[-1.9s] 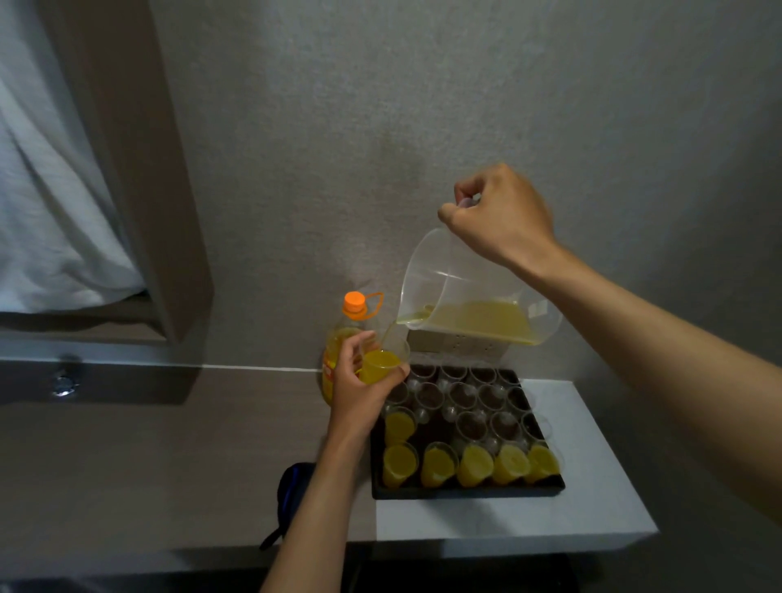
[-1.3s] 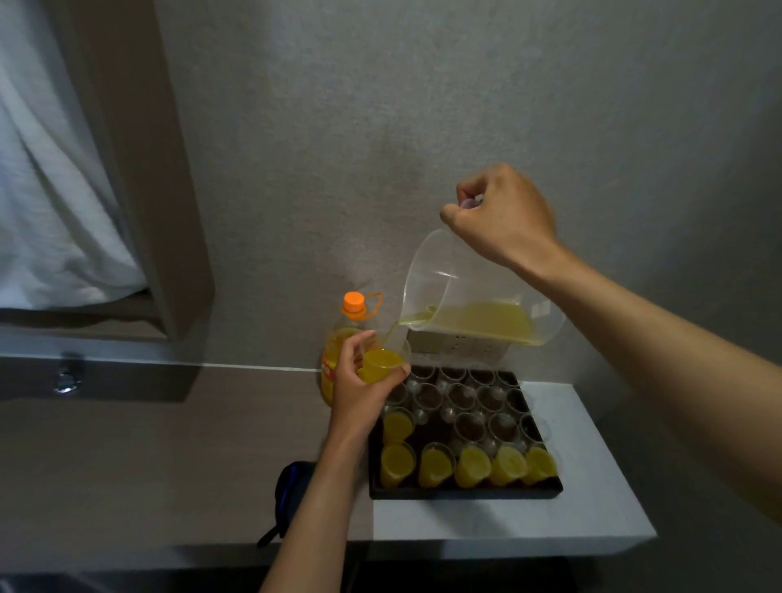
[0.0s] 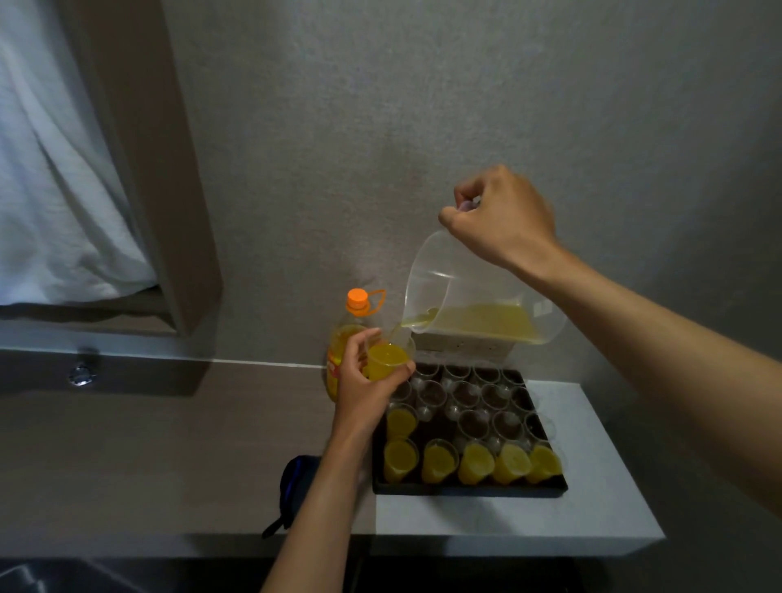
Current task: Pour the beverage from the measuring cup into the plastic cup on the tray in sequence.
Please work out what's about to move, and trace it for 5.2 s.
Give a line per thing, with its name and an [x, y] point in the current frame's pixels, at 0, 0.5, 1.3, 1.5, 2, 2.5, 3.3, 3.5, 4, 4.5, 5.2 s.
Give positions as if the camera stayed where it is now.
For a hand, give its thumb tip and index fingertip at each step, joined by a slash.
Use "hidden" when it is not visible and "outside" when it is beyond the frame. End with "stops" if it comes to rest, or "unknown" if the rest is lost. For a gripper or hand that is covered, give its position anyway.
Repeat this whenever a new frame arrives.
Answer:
clear measuring jug: [481, 295] [488, 298] [501, 303] [499, 303] [496, 302] [495, 301] [490, 298] [493, 304] [496, 315] [531, 347] [543, 383]
small clear plastic cup: [389, 355] [395, 356] [407, 358] [404, 357] [403, 356] [406, 353] [406, 348] [406, 349] [406, 351] [428, 351] [445, 392]
left hand: [411, 365]/[382, 332] [421, 364]/[389, 331] [430, 365]/[400, 332] [426, 365]/[396, 332] [425, 366]/[397, 332] [426, 364]/[400, 333] [426, 357]/[400, 328] [426, 359]/[401, 329] [428, 358]/[402, 331] [443, 359]/[425, 334] [456, 405]/[442, 375]
right hand: [455, 209]/[471, 227] [461, 212]/[479, 231] [473, 215]/[489, 235] [468, 214]/[487, 232] [462, 218]/[481, 235] [463, 220]/[480, 237] [461, 221]/[479, 239] [469, 228]/[488, 243] [519, 244]/[537, 264] [590, 308]/[600, 325] [602, 366]/[606, 380]

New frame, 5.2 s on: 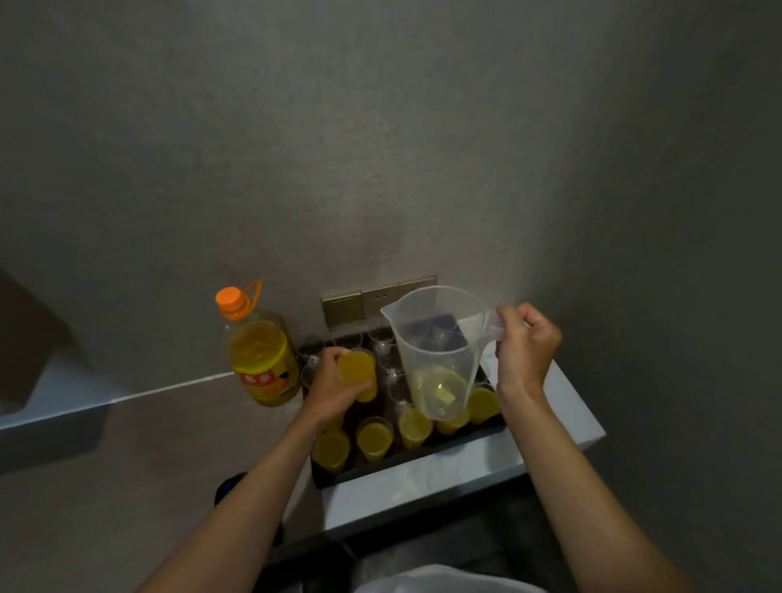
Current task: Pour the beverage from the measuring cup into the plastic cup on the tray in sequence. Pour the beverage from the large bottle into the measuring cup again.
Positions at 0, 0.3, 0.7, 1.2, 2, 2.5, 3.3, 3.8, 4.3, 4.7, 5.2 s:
clear measuring jug: [439, 348] [427, 343] [429, 347] [429, 345] [411, 354] [330, 379] [225, 414] [247, 415] [258, 416] stops
small clear plastic cup: [358, 372] [363, 379] [368, 389] [369, 395] [364, 399] stops
left hand: [372, 383]/[351, 355] [376, 399]/[357, 366] [382, 408]/[362, 381] [380, 407]/[360, 379] [364, 393]/[352, 377] [290, 392]/[294, 379] [179, 407]/[210, 406] [205, 410]/[228, 406] [220, 412]/[237, 410] [209, 361]/[198, 348] [225, 310]/[238, 289]
right hand: [498, 312]/[500, 330] [488, 309]/[484, 334] [489, 314]/[487, 337] [489, 312]/[490, 336] [465, 318]/[465, 342] [379, 334]/[379, 357] [244, 387]/[234, 387] [272, 403]/[260, 411] [282, 414]/[282, 414] [260, 376]/[281, 361] [215, 341]/[256, 314]

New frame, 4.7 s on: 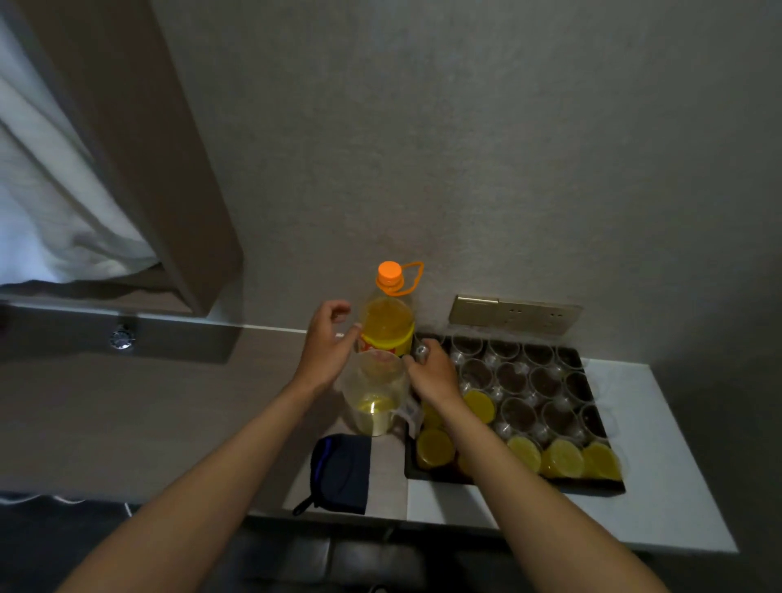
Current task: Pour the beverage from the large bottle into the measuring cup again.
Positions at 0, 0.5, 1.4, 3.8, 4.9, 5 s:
large orange juice bottle: [387, 323] [387, 323] [387, 323] [373, 289] [493, 328] [501, 342]
orange bottle cap: [390, 271] [390, 271] [396, 274] [363, 181] [443, 108] [438, 142]
left hand: [357, 325]/[349, 310] [383, 282]/[396, 265] [403, 271]/[393, 256] [383, 172]/[393, 157] [480, 107]/[503, 89] [494, 125]/[488, 120]
right hand: [396, 355]/[412, 345] [364, 308]/[396, 291] [365, 316]/[403, 274] [337, 258]/[377, 217] [459, 366]/[514, 268] [477, 383]/[522, 279]

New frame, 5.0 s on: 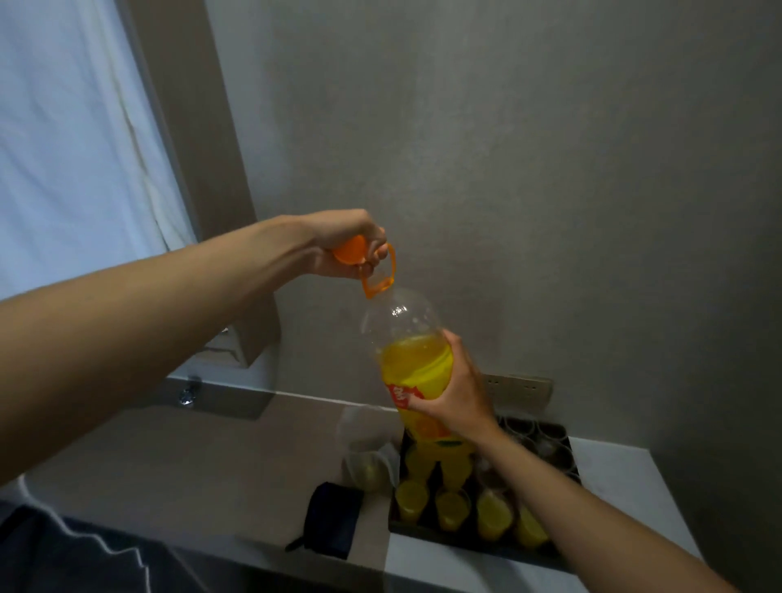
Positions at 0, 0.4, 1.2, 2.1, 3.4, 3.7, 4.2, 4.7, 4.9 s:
large orange juice bottle: [417, 369] [450, 410] [462, 428] [450, 428] [455, 419] stops
orange bottle cap: [349, 249] [354, 290] [363, 347] [355, 368] [358, 359] stops
left hand: [380, 242]/[378, 240] [372, 290]/[371, 287] [378, 349]/[379, 340] [368, 373]/[368, 368] [373, 363]/[376, 357] [375, 363]/[375, 358] [378, 358]/[378, 355] [378, 365]/[380, 359] [377, 365]/[381, 358]
right hand: [400, 397]/[438, 331] [440, 426]/[449, 353] [458, 444]/[452, 371] [449, 441]/[436, 374] [453, 431]/[439, 366] stops

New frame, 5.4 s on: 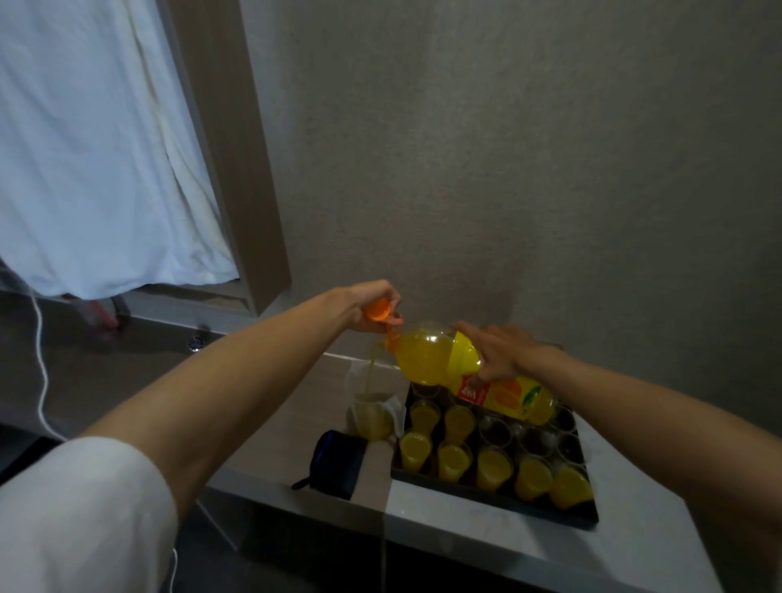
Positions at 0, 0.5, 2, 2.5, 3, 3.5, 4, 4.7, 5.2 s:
large orange juice bottle: [469, 370] [469, 371] [469, 360] [468, 356] [468, 354] stops
orange bottle cap: [378, 308] [377, 309] [377, 296] [374, 291] [374, 288] [374, 284] [371, 285] stops
left hand: [391, 314]/[393, 307] [392, 315]/[394, 306] [391, 302]/[392, 294] [389, 295]/[389, 285] [388, 296]/[389, 286] [387, 290]/[395, 284] [385, 291]/[390, 284] stops
right hand: [468, 382]/[454, 318] [470, 380]/[456, 321] [468, 369]/[456, 308] [468, 365]/[457, 303] [468, 364]/[456, 301] [468, 360]/[456, 298] [463, 362]/[453, 302] stops

